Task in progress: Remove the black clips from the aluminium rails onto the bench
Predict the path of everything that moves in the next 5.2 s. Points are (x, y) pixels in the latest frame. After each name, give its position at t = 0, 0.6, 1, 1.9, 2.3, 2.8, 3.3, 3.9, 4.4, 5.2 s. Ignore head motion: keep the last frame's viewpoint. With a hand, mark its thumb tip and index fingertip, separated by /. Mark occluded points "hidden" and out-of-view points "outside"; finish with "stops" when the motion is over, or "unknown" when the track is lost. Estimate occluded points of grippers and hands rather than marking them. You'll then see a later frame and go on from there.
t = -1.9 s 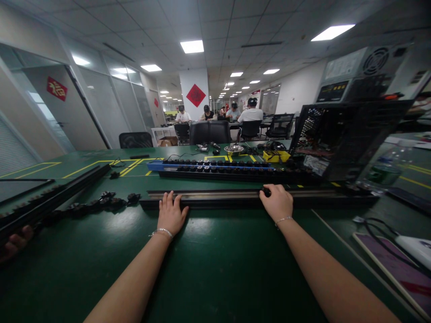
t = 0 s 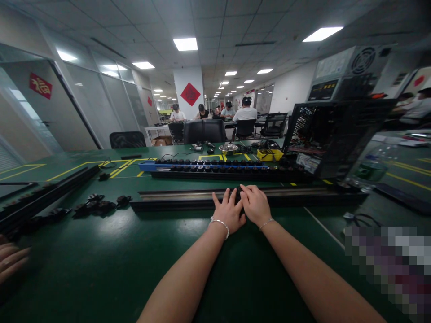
black plastic clip: (239, 192) (238, 191) (238, 192) (230, 191) (223, 191) (213, 192) (204, 193) (194, 193) (185, 193) (177, 194)
left hand: (244, 215)/(245, 196) (247, 210)/(245, 192) (247, 211)/(245, 192) (240, 209)/(237, 192) (234, 208)/(230, 192) (223, 208)/(220, 192) (215, 207)/(211, 192) (203, 207)/(201, 193) (199, 201)/(192, 193) (189, 198)/(184, 192)
right hand: (243, 192)/(239, 186) (246, 193)/(241, 188) (252, 194)/(247, 188) stops

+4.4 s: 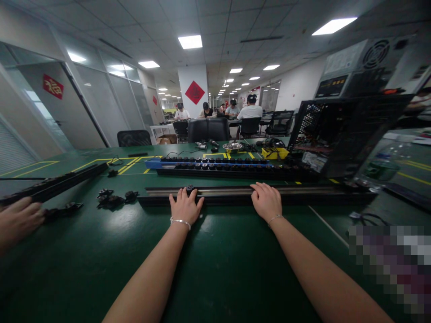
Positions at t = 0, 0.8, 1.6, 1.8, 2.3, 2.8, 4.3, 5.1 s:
black plastic clip: (190, 190) (182, 190) (161, 191) (156, 191) (149, 191) (143, 192) (120, 205) (119, 212)
left hand: (203, 198)/(196, 190) (193, 195)/(189, 189) (171, 191)/(168, 189) (165, 189)/(162, 189) (157, 190)/(155, 189) (149, 192)/(149, 190) (131, 197)/(131, 202) (165, 190)/(166, 187)

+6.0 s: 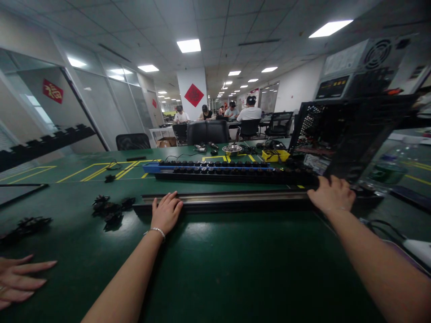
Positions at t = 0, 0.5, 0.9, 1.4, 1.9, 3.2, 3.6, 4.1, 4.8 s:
black plastic clip: hidden hidden hidden (321, 189) (301, 189) (265, 192) (253, 193) (240, 195) (234, 194)
left hand: (181, 203)/(182, 203) (183, 204)/(181, 206) (184, 204)/(181, 206) (184, 204)/(181, 205) (184, 204)/(182, 206) (185, 203)/(182, 204) (185, 204)/(183, 203) (193, 206)/(190, 195) (246, 216)/(243, 197)
right hand: (312, 186)/(320, 178) (333, 188)/(338, 185) (334, 189)/(333, 187) (319, 189)/(319, 187) (299, 190)/(298, 189) (267, 195)/(264, 188) (255, 198)/(251, 188) (246, 200)/(240, 188) (246, 206)/(237, 188)

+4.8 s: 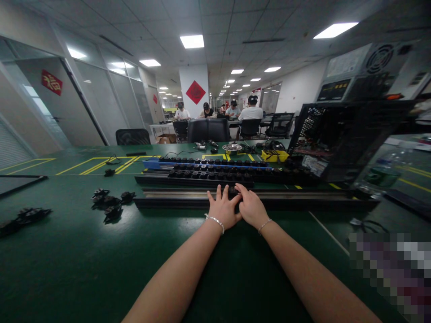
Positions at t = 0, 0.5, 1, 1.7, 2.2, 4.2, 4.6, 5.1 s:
black plastic clip: (233, 191) (226, 191) (209, 191) (188, 191) (172, 192) (117, 197) (116, 201) (114, 206)
left hand: (243, 213)/(241, 194) (239, 208)/(233, 193) (221, 205)/(217, 193) (199, 203)/(196, 192) (183, 201)/(180, 191) (126, 200)/(124, 198) (127, 190)/(127, 187) (167, 206)/(162, 191)
right hand: (244, 203)/(236, 186) (249, 202)/(242, 188) (250, 202)/(242, 188) (250, 202)/(243, 188) (250, 202)/(242, 188) (250, 202)/(243, 188) (250, 203)/(243, 188) (308, 185)/(308, 180)

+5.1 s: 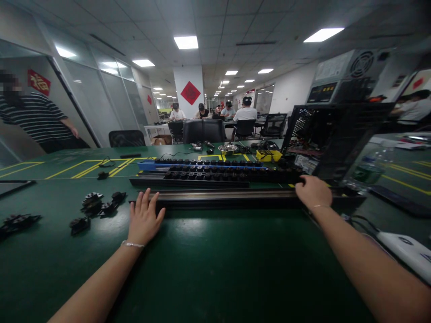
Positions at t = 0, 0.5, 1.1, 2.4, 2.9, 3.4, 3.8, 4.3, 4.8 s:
black plastic clip: hidden hidden (342, 189) (318, 189) (306, 189) (305, 189) (293, 190) (289, 190) (280, 190)
left hand: (163, 208)/(158, 193) (163, 205)/(159, 193) (169, 208)/(167, 196) stops

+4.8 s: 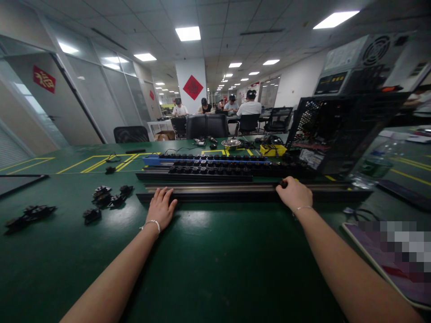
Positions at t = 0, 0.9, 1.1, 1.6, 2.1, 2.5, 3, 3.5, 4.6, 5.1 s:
black plastic clip: (284, 184) (271, 185) (267, 185) (258, 187) (248, 186) (241, 186) (235, 187) (231, 186) (230, 184) (217, 184)
right hand: (279, 185)/(282, 185) (268, 186)/(271, 185) (265, 187)/(267, 185) (263, 190)/(258, 184) (256, 192)/(249, 183) (251, 193)/(243, 183) (245, 194)/(237, 183) (241, 195)/(233, 183) (243, 198)/(235, 182) (244, 199)/(238, 184)

